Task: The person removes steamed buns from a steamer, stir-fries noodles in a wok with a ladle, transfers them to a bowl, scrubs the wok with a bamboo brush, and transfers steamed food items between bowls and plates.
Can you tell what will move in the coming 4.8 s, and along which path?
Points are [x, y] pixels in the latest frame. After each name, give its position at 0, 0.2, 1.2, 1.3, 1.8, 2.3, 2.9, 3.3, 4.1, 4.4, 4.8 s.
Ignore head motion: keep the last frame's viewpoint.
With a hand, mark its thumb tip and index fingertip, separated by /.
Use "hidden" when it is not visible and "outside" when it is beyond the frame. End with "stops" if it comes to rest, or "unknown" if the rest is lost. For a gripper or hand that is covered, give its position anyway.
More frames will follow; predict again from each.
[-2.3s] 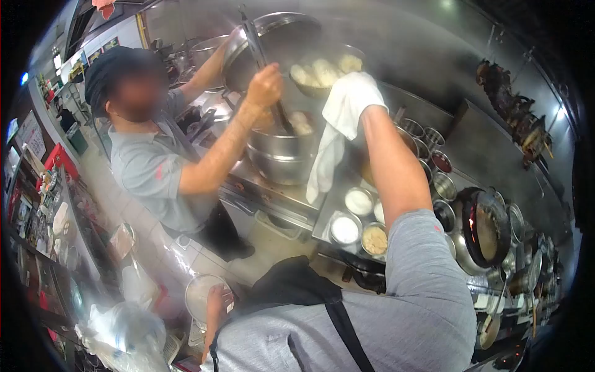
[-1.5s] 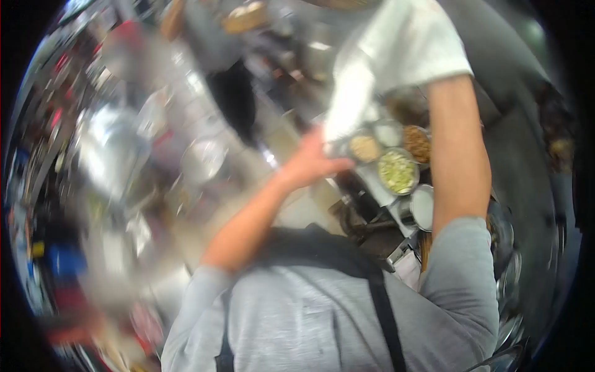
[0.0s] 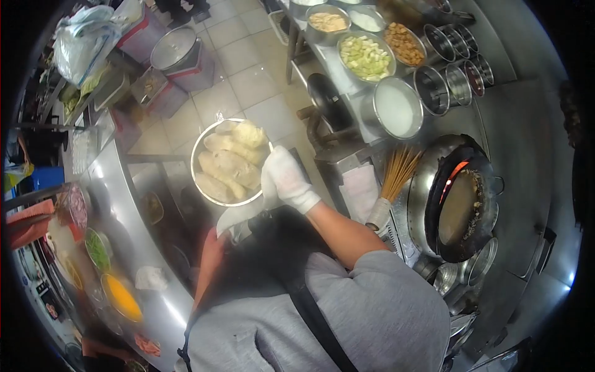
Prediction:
steel bowl of steamed food: [232, 162] [256, 146] [120, 219] stops
white kitchen towel: [277, 184] [298, 177] [158, 217] [160, 218] [214, 230] [237, 256] [199, 217] [217, 236] [209, 246] [202, 289] [151, 242]
left hand: [228, 233]/[231, 227] [234, 218]/[236, 212] [184, 256]/[189, 248] [185, 255]/[191, 249] [201, 244]/[190, 225] [193, 254]/[201, 245] [181, 238]/[174, 233] [186, 259]/[181, 246] [204, 266]/[204, 266] [193, 300]/[192, 286] [139, 257]/[139, 241]
right hand: [273, 170]/[273, 167] [295, 163]/[297, 161] [143, 209]/[138, 207] [145, 218]/[142, 216] [194, 276]/[194, 268] [240, 236]/[231, 242] [231, 202]/[227, 204] [247, 212]/[238, 198] [210, 231]/[212, 221] [173, 279]/[184, 271] [121, 208]/[132, 198]

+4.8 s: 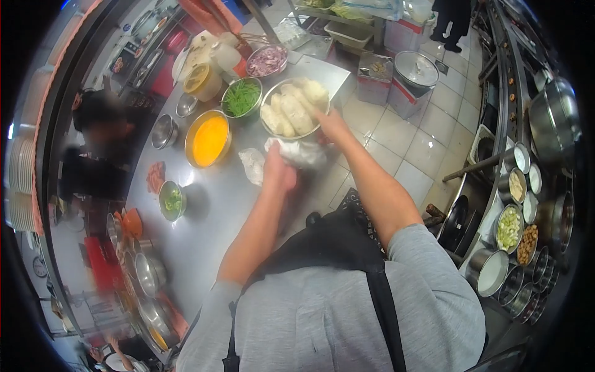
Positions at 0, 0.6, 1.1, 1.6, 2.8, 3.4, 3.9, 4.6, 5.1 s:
steel bowl of steamed food: [295, 109] [293, 108] [363, 183] [313, 197] [311, 197] [310, 197] [313, 196] [324, 197] [326, 196]
white kitchen towel: [299, 153] [304, 146] [346, 206] [303, 216] [302, 217] [297, 218] [301, 216] [309, 215] [313, 215]
pale steamed cassava piece: hidden hidden hidden hidden hidden [310, 213] [312, 212] [323, 215] [325, 212]
left hand: [280, 146]/[290, 139] [291, 132]/[291, 128] [347, 195]/[347, 183] [303, 210]/[300, 201] [299, 212]/[296, 205] [296, 210]/[292, 203] [299, 209]/[294, 200] [309, 211]/[305, 202] [313, 211]/[308, 202]
right hand: [315, 110]/[322, 114] [341, 120]/[339, 126] [426, 159]/[421, 160] [315, 151]/[313, 153] [315, 196]/[314, 189] [318, 220]/[328, 211] [321, 216]/[331, 211] [339, 193]/[347, 183] [329, 210]/[336, 203]

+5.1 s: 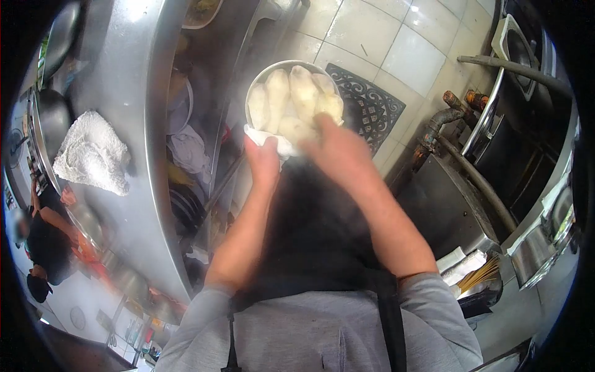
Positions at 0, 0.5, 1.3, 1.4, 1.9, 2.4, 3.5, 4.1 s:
steel bowl of steamed food: [294, 107] [295, 105] [288, 113] [286, 115] [287, 104] [296, 102] [245, 71] [245, 71]
white kitchen towel: [277, 144] [274, 140] [262, 192] [259, 197] [271, 140] [293, 137] [308, 129] [271, 184]
left hand: [274, 138]/[261, 121] [269, 135]/[259, 121] [268, 141]/[263, 132] [268, 148]/[267, 140] [266, 134]/[260, 114] [285, 128]/[282, 113] [293, 122]/[294, 116] [263, 195]/[259, 177]
right hand: [306, 144]/[318, 122] [305, 146]/[316, 130] [192, 134]/[199, 97] [183, 130]/[188, 100] [310, 155]/[313, 148] [365, 116]/[364, 115] [327, 136]/[331, 117] [226, 125]/[235, 124]

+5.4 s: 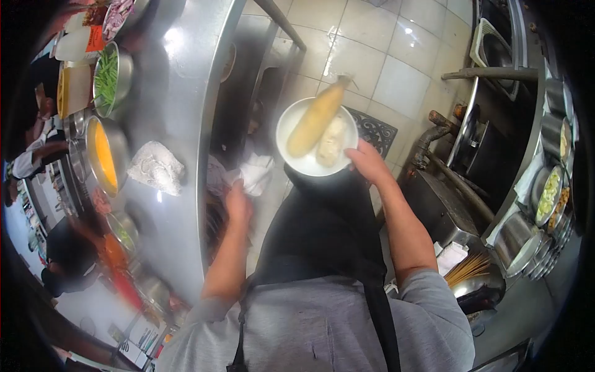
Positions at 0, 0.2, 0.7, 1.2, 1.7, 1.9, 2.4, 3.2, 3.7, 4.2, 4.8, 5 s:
white kitchen towel: [255, 174] [232, 159] hidden hidden hidden hidden hidden hidden hidden hidden hidden hidden
white plate: [317, 137] [339, 130] [384, 78] outside outside hidden hidden hidden hidden hidden hidden hidden
corn cob: [316, 119] [343, 111] [391, 55] outside outside hidden hidden hidden hidden hidden hidden hidden
pale steamed cassava piece: [332, 142] [349, 138] [389, 97] outside outside outside outside hidden hidden outside hidden hidden
left hand: [239, 181]/[234, 175] [226, 167]/[211, 166] [280, 150]/[260, 131] outside unknown
right hand: [347, 151]/[342, 148] [363, 148]/[358, 143] [406, 112]/[399, 104] outside outside outside outside unknown

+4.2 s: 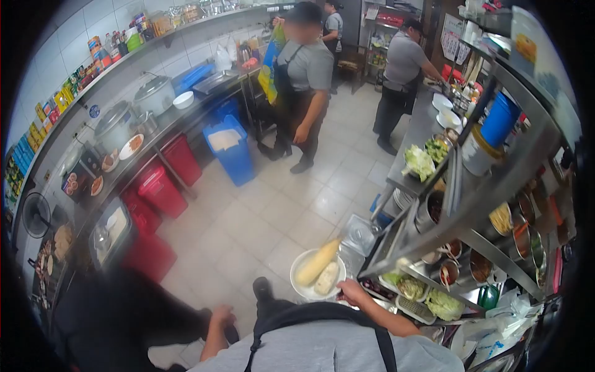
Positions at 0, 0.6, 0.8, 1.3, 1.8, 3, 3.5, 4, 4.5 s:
white plate: [318, 274] [289, 219] [296, 206] [329, 178] [358, 124] [329, 68] [300, 67] [289, 72] [277, 77]
corn cob: [317, 262] [298, 214] [305, 202] [335, 177] [361, 125] [328, 70] [299, 68] [287, 73] [273, 79]
pale steamed cassava piece: [326, 278] [297, 230] [303, 218] [333, 190] [360, 134] [333, 73] [303, 72] [293, 76] [279, 80]
black plastic chair: hidden hidden hidden hidden hidden [280, 95] [280, 95] [286, 93] [299, 98]
left hand: [235, 311]/[233, 308] [204, 250]/[206, 253] [199, 255]/[199, 258] [235, 203]/[234, 206] [287, 154]/[285, 157] [317, 113]/[318, 116] [304, 84]/[310, 87] [300, 85]/[300, 85] [309, 90]/[312, 93]
right hand: [336, 285]/[334, 282] [300, 241]/[300, 240] [306, 228]/[305, 228] [337, 198]/[336, 199] [365, 138]/[364, 141] [338, 73]/[337, 75] [307, 72]/[307, 73] [297, 75]/[296, 76] [284, 78]/[283, 81]

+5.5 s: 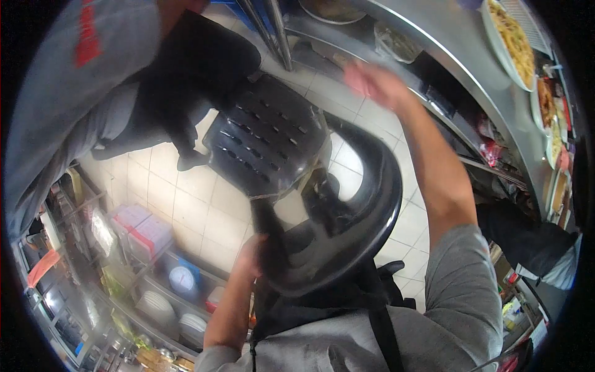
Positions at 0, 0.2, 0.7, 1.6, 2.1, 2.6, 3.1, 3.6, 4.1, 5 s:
black plastic chair: [302, 172] [322, 156] [288, 163] hidden hidden hidden hidden hidden hidden hidden
salmon-colored towel: hidden hidden hidden [49, 258] [49, 258] [49, 258] [49, 258] [45, 257] [48, 253] [54, 271]
left hand: [268, 233]/[280, 237] [312, 219]/[324, 222] [143, 259]/[149, 254] [142, 269]/[146, 266] [99, 247]/[102, 246] [102, 231]/[104, 229] [84, 241]/[86, 238] [96, 271]/[98, 271] [106, 276]/[108, 275] [95, 284]/[96, 282]
right hand: [362, 62]/[355, 65] [403, 195]/[405, 191] [280, 269]/[289, 261] [88, 173]/[90, 170] [76, 170]/[78, 168] [48, 209]/[49, 208] [37, 262]/[36, 263] [42, 268]/[41, 265] [42, 258]/[41, 255] [64, 251]/[62, 245]

